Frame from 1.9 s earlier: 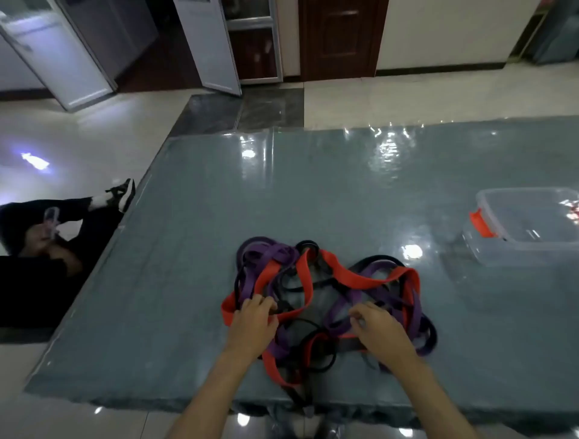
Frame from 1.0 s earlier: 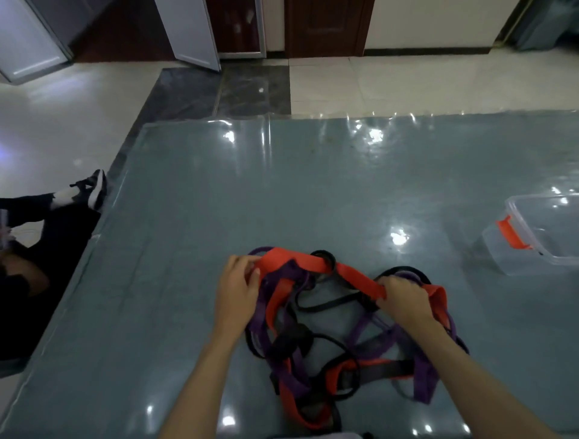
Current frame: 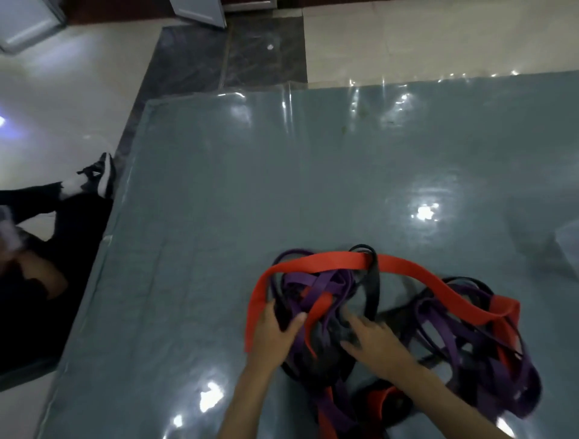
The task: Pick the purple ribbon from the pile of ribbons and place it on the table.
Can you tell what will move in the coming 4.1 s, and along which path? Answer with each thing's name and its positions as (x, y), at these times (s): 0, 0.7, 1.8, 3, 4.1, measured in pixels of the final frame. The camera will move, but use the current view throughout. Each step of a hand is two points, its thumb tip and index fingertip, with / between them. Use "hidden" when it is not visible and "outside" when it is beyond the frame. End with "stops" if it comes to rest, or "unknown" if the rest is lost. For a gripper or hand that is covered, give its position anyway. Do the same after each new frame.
purple ribbon: (312, 294) (353, 321) (392, 309) (362, 306) (350, 317)
red ribbon: (362, 264) (362, 264) (358, 285) (393, 380) (393, 380)
black ribbon: (335, 353) (355, 358) (374, 341) (394, 353) (370, 360)
left hand: (304, 312)/(281, 301) (366, 392)/(357, 349) (255, 293)/(241, 277) (343, 313)/(336, 315) (335, 316)/(339, 308)
right hand: (343, 340)/(341, 313) (343, 333)/(358, 312) (421, 323)/(476, 299) (407, 276)/(402, 284) (398, 310)/(403, 314)

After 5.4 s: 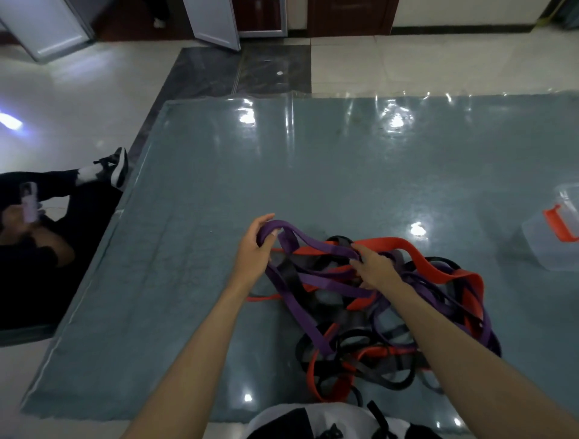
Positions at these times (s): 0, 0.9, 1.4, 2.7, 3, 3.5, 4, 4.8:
purple ribbon: (303, 258) (246, 228) (226, 272) (221, 293) (216, 286) (237, 288) (296, 271) (257, 273)
black ribbon: (348, 326) (348, 326) (325, 307) (332, 323) (325, 318) (351, 309) (351, 311) (333, 313)
left hand: (274, 231)/(274, 218) (232, 224)/(208, 211) (195, 269)/(164, 262) (262, 284)/(259, 281) (268, 279)/(257, 274) (316, 276)/(317, 255) (320, 267)/(327, 253) (256, 273)/(252, 283)
right hand: (351, 260)/(354, 245) (346, 188)/(333, 176) (304, 294)/(310, 266) (356, 297)/(352, 268) (346, 303)/(357, 294) (412, 254)/(418, 250) (389, 266)/(393, 258) (374, 267)/(377, 269)

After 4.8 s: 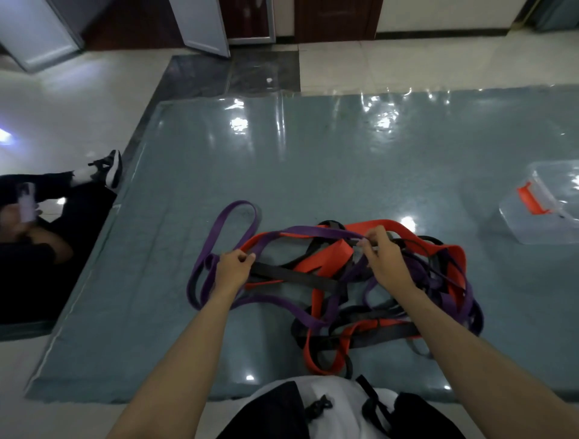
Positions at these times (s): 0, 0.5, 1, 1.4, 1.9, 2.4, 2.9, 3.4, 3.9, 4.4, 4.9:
purple ribbon: (253, 253) (243, 276) (237, 267) (243, 268) (231, 268) (232, 262) (231, 264) (234, 278) (222, 280) (219, 272) (222, 262)
black ribbon: (326, 285) (319, 295) (319, 295) (319, 295) (318, 255) (314, 255) (308, 264) (301, 292) (328, 267) (325, 253) (331, 252)
left hand: (252, 256)/(249, 265) (308, 335)/(306, 320) (239, 288)/(241, 280) (241, 332)/(233, 310) (262, 239)/(249, 240) (263, 237)/(248, 247) (263, 247)/(261, 241) (243, 255)/(234, 257) (206, 266)/(199, 264) (194, 272)/(190, 269) (257, 322)/(243, 295)
right hand: (363, 241)/(365, 243) (359, 235)/(362, 233) (348, 236)/(354, 228) (326, 259)/(326, 255) (336, 239)/(339, 234) (337, 259)/(328, 253) (302, 267)/(311, 257) (293, 289)/(291, 271) (336, 250)/(338, 242) (324, 263)/(320, 259) (289, 277)/(289, 273)

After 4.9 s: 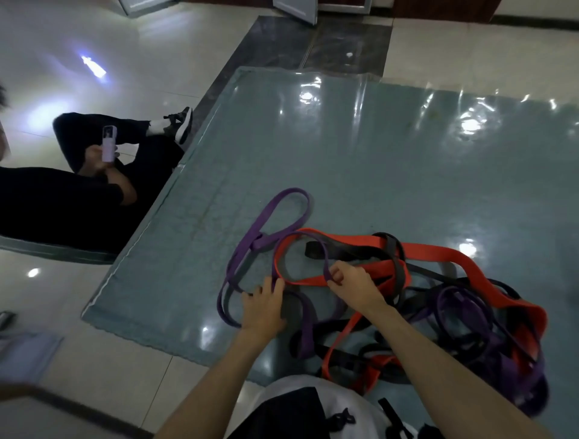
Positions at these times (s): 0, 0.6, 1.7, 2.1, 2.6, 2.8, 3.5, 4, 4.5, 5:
purple ribbon: (267, 249) (236, 239) (250, 238) (258, 223) (290, 146) (278, 133) (352, 133) (478, 88) outside outside
left hand: (287, 318)/(279, 287) (202, 247)/(200, 240) (235, 254)/(238, 243) (241, 224)/(248, 193) (299, 97)/(350, 63) (267, 18)/outside (421, 9)/outside outside outside outside
right hand: (329, 283)/(331, 279) (281, 276)/(276, 262) (357, 269)/(349, 268) (308, 256)/(307, 214) (285, 226)/(289, 194) (291, 215)/(292, 217) (393, 181)/(395, 171) (508, 171)/(511, 171) outside outside

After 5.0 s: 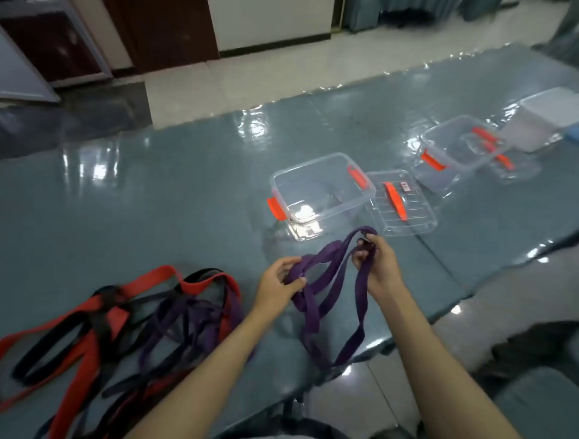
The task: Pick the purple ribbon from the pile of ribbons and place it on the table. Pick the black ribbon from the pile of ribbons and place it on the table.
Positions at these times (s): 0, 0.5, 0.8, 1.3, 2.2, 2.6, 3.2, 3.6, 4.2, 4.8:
purple ribbon: (330, 281) (335, 292) (334, 288) (349, 267) stops
red ribbon: (104, 330) (104, 330) (104, 330) (104, 330) (88, 337) (101, 331) (93, 341) (88, 354) (108, 341) (94, 347)
black ribbon: (104, 330) (104, 330) (104, 330) (104, 330) (104, 330) (104, 330) (116, 346) (42, 353) (63, 358) (126, 342)
left hand: (305, 285)/(301, 266) (323, 274)/(319, 252) (295, 281)/(289, 257) (166, 361)/(167, 349) (2, 416)/(3, 382) (4, 412)/outside outside outside (72, 428)/(70, 388) (24, 412)/outside
right hand: (362, 238)/(364, 239) (364, 257)/(371, 237) (336, 273)/(333, 262) (245, 329)/(249, 316) (207, 306)/(210, 301) (178, 318)/(179, 304) (102, 374)/(104, 366) outside outside (151, 314)/(145, 304)

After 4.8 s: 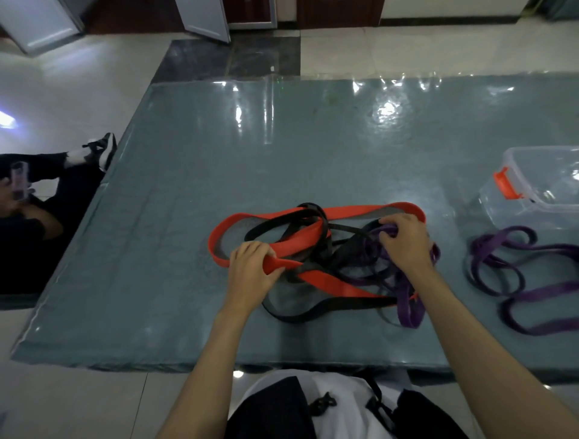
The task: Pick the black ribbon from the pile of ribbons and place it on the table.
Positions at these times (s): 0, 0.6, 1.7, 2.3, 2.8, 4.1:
black ribbon: (326, 253) (318, 239) (299, 206) (302, 227) (309, 224) (321, 217)
left hand: (284, 270)/(271, 262) (255, 243)/(239, 234) (253, 210)/(271, 193) (244, 243)/(245, 231) (254, 229)/(245, 209) (247, 180)/(241, 178)
right hand: (384, 237)/(379, 226) (331, 265)/(327, 265) (310, 206)/(308, 200) (311, 213)/(318, 216) (321, 202)/(323, 200) (345, 203)/(348, 202)

